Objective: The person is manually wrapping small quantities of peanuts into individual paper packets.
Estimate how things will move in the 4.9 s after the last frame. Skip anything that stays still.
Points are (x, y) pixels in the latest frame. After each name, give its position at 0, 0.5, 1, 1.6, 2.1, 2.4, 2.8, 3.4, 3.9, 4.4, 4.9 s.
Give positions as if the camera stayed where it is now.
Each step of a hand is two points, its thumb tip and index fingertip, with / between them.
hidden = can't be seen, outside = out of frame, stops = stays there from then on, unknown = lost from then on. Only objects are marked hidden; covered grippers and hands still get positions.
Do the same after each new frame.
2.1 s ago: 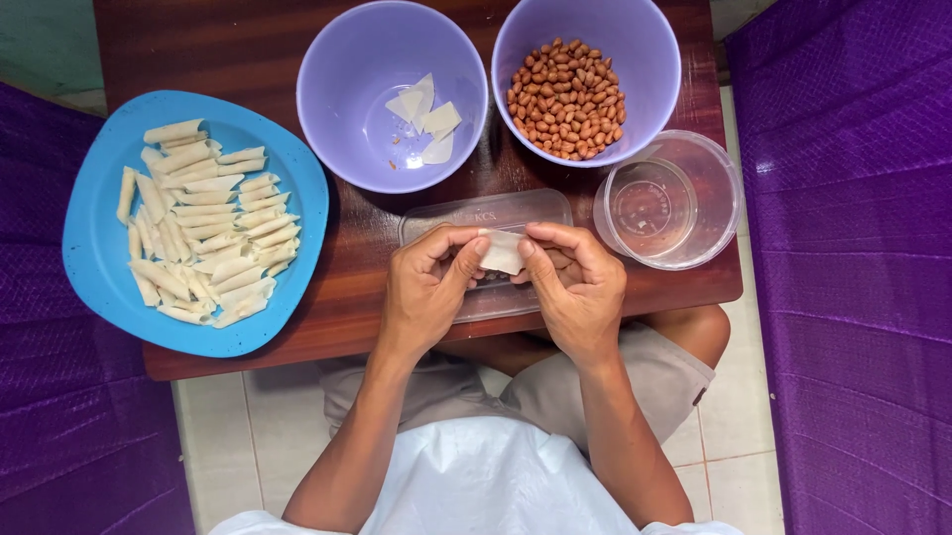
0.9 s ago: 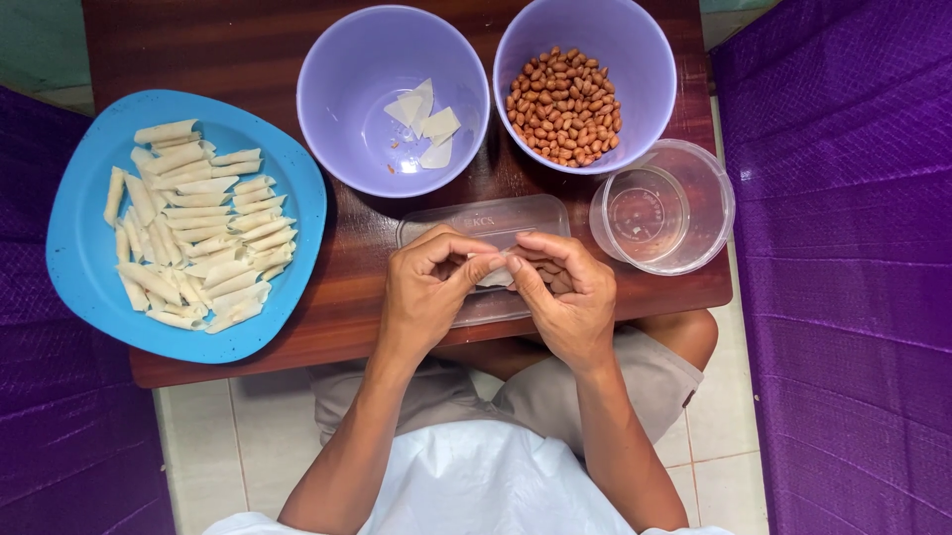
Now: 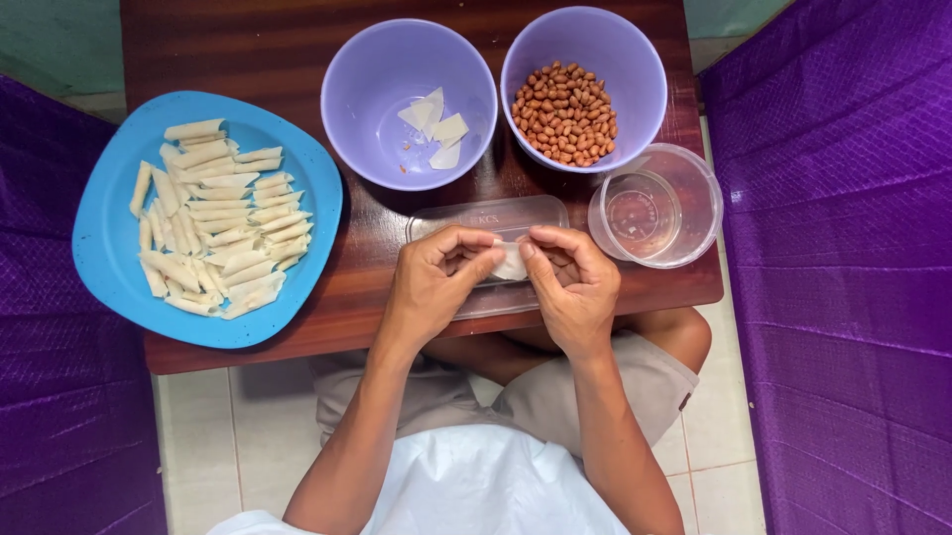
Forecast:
small white paper wrapper: (509, 262) (516, 256) (505, 253) (512, 287) (501, 276) (499, 251) (490, 250) (498, 245) stops
left hand: (503, 260)/(499, 240) (512, 261)/(510, 245) (518, 266)/(516, 243) (499, 264)/(509, 241) (502, 267)/(495, 239) (472, 249)/(470, 235) (466, 248)/(472, 237) (477, 240)/(483, 225) (537, 117)/(549, 112) (539, 117)/(555, 107) (539, 118)/(555, 107)
right hand: (525, 247)/(531, 230) (532, 241)/(537, 224) (525, 250)/(537, 224) (542, 280)/(550, 249) (520, 278)/(546, 234) (517, 258)/(525, 229) (505, 269)/(498, 247) (562, 247)/(540, 272) (554, 149)/(552, 113) (627, 86)/(628, 90) (606, 105)/(599, 109)

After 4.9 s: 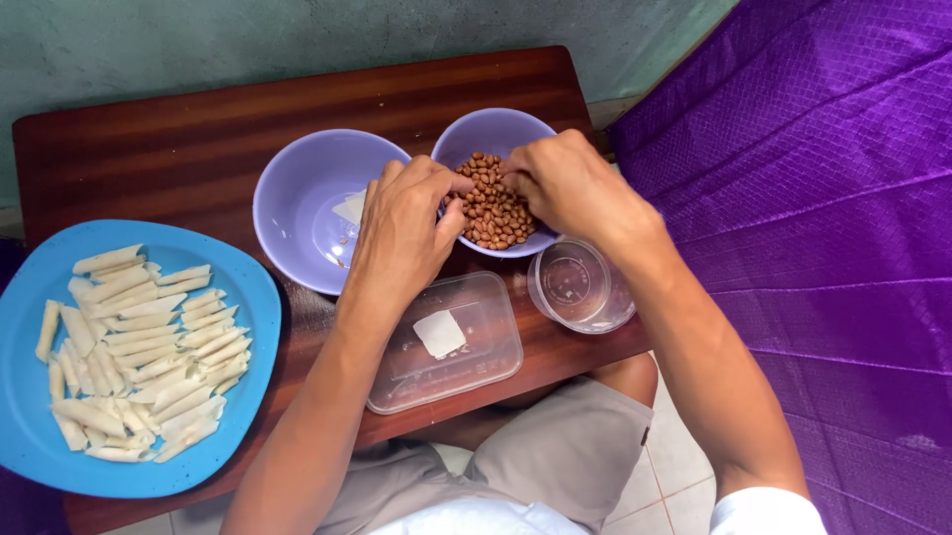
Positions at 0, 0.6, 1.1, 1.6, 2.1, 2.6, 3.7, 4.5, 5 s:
pinch of peanuts: hidden hidden (515, 183) (485, 269) (459, 344) (463, 334) (430, 356) hidden hidden
left hand: (456, 207)/(470, 195) (453, 207)/(460, 158) (458, 212)/(468, 177) (441, 325)/(447, 302) (423, 366)/(428, 358) (427, 356)/(436, 352) (432, 364)/(427, 354) stops
right hand: (518, 184)/(513, 187) (512, 188)/(515, 185) (523, 194)/(519, 185) (471, 341)/(448, 323) (468, 339)/(459, 337) (471, 338)/(466, 335) (439, 352)/(432, 351) stops

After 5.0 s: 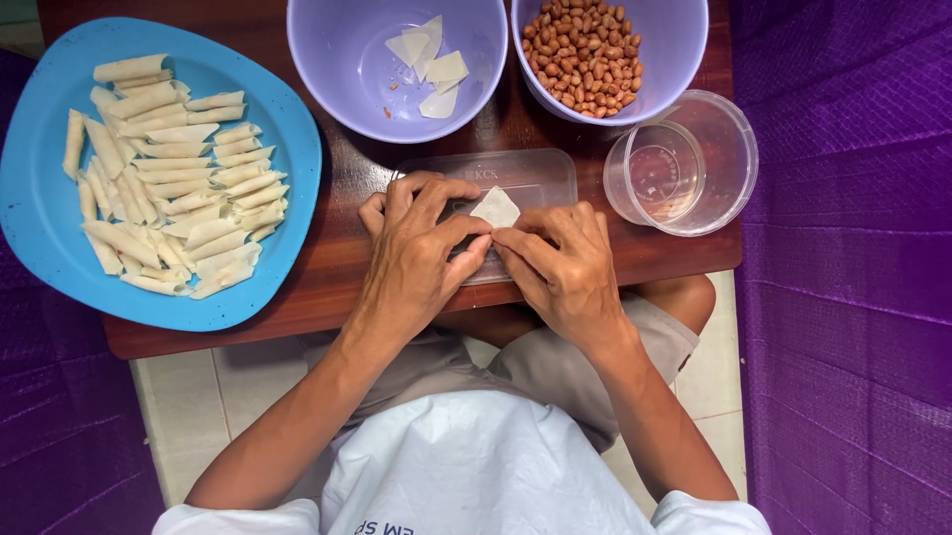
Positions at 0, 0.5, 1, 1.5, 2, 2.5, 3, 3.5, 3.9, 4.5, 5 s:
small white paper wrapper: (494, 210) (496, 205) (497, 207) (499, 205) (498, 202) (499, 200) (499, 199) (490, 201) (518, 251) (514, 247) (526, 252)
left hand: (492, 237)/(487, 235) (491, 232)/(491, 225) (492, 232)/(486, 230) (493, 228)/(488, 223) (494, 228)/(488, 221) (492, 222)/(489, 218) (490, 219)/(487, 212) (469, 212)/(475, 201) (512, 261)/(523, 231) (514, 255)/(516, 237) (536, 266)/(523, 248)
right hand: (501, 238)/(492, 236) (500, 227)/(496, 225) (499, 230)/(497, 227) (501, 225)/(498, 222) (504, 221)/(503, 221) (502, 218)/(502, 216) (506, 213)/(499, 216) (506, 203)/(505, 205) (520, 248)/(512, 266) (536, 237)/(513, 240) (543, 254)/(536, 254)

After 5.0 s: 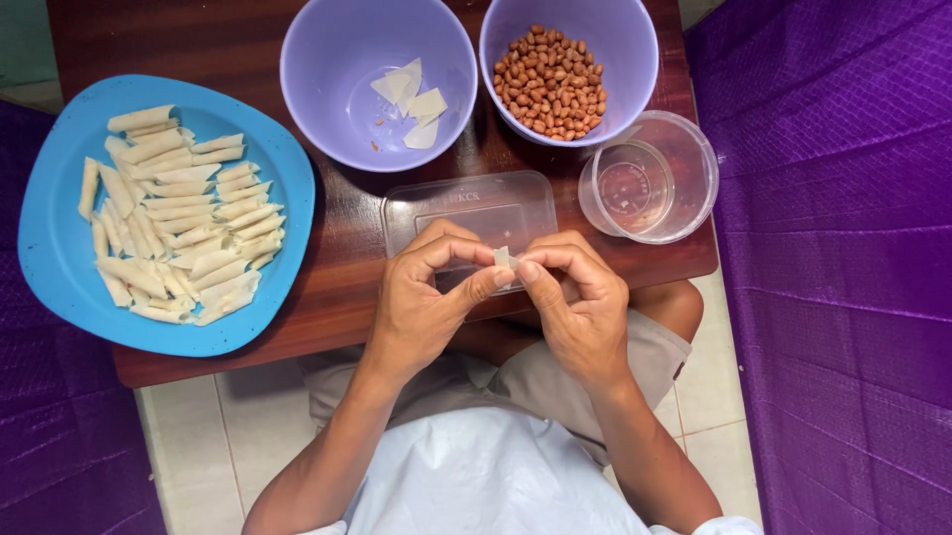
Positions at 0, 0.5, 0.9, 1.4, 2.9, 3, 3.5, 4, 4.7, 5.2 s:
small white paper wrapper: (504, 265) (514, 265) (528, 261) (542, 250) (548, 270) (544, 267) (543, 275) (539, 271) (497, 312) (297, 292)
left hand: (514, 276)/(502, 261) (527, 278)/(517, 263) (540, 272)/(532, 265) (555, 257)/(546, 256) (552, 270)/(552, 269) (550, 268)/(553, 268) (554, 282)/(548, 274) (554, 287)/(541, 275) (518, 346)/(500, 288) (314, 335)/(263, 261)
right hand: (520, 265)/(515, 266) (535, 263)/(525, 271) (642, 233)/(614, 223) (667, 201)/(624, 217) (574, 265)/(562, 260) (569, 271)/(558, 267) (559, 281)/(567, 239) (558, 296)/(581, 245) (521, 334)/(534, 251) (321, 302)/(307, 221)

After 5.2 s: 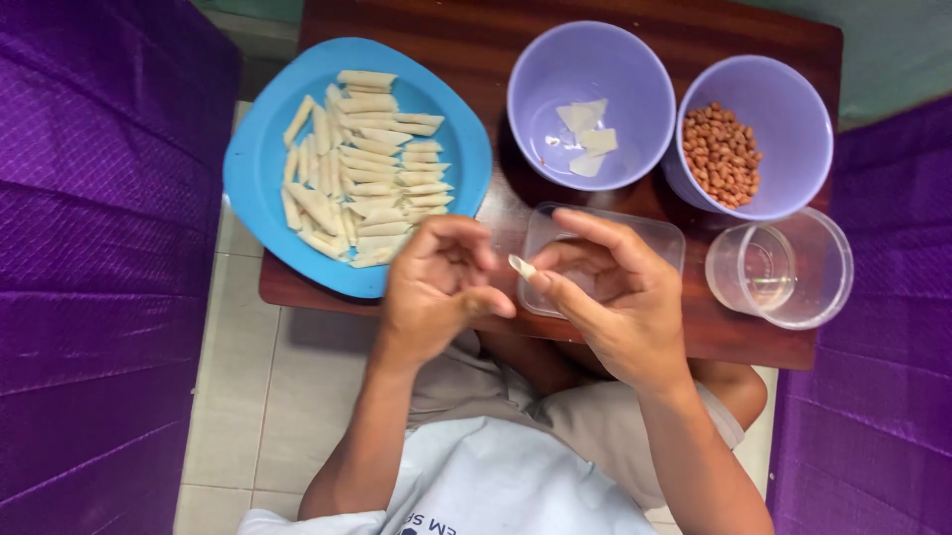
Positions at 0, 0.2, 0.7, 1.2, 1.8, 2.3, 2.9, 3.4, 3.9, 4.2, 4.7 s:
small white paper wrapper: (522, 267) (430, 190) hidden hidden hidden hidden hidden hidden hidden hidden hidden
small white paper wrapper: (597, 141) (597, 141) (597, 141) (597, 141) (584, 152) (572, 163) (577, 153) (578, 234) (588, 287) (591, 305) (594, 317)
left hand: (520, 309)/(487, 232) (391, 197)/(345, 169) (339, 153)/(309, 135) (495, 163)/(491, 123) (542, 187)/(541, 148) (556, 169)/(548, 127) (570, 134)/(573, 134) (584, 228)/(582, 204) (600, 296)/(604, 282) (606, 313)/(610, 307) (601, 333)/(605, 328)
right hand: (537, 282)/(559, 212) (448, 200)/(442, 141) (412, 146)/(379, 100) (601, 139)/(581, 108) (582, 141)/(569, 121) (590, 150)/(590, 103) (610, 143)/(619, 89) (607, 237)/(621, 187) (615, 292)/(632, 258) (620, 314)/(637, 282) (615, 326)/(630, 295)

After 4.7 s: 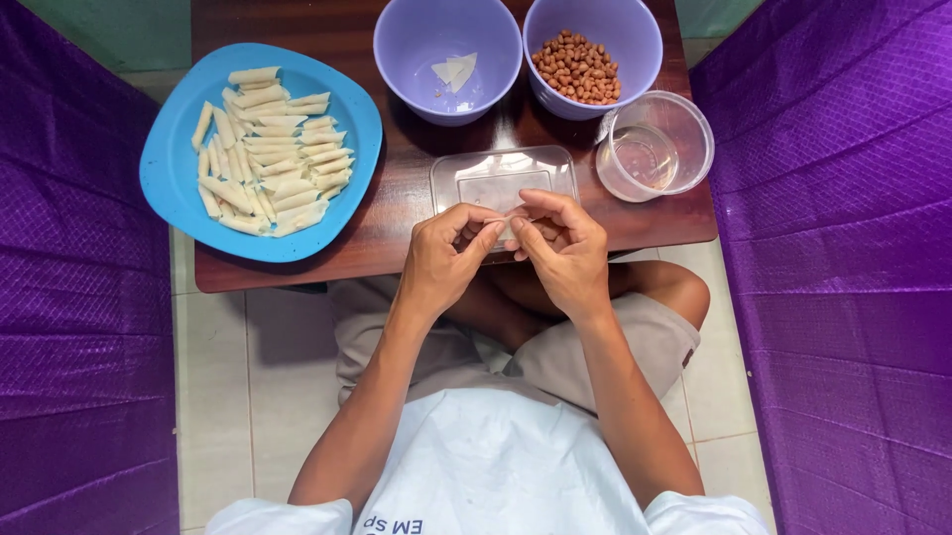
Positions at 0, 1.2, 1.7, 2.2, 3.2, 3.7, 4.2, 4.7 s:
small white paper wrapper: (507, 229) (532, 210) (517, 189) (508, 179) (520, 182) stops
left hand: (501, 228)/(505, 223) (519, 214)/(525, 205) (508, 185)/(504, 155) (500, 193)/(504, 188) (566, 107)/(572, 100) (571, 106)/(574, 99) (567, 100)/(577, 88) (571, 99)/(580, 87)
right hand: (517, 223)/(524, 192) (556, 205)/(569, 175) (534, 184)/(547, 147) (524, 173)/(524, 135) (595, 77)/(588, 58) (580, 87)/(582, 69) (667, 27)/(654, 14) (621, 79)/(624, 77)

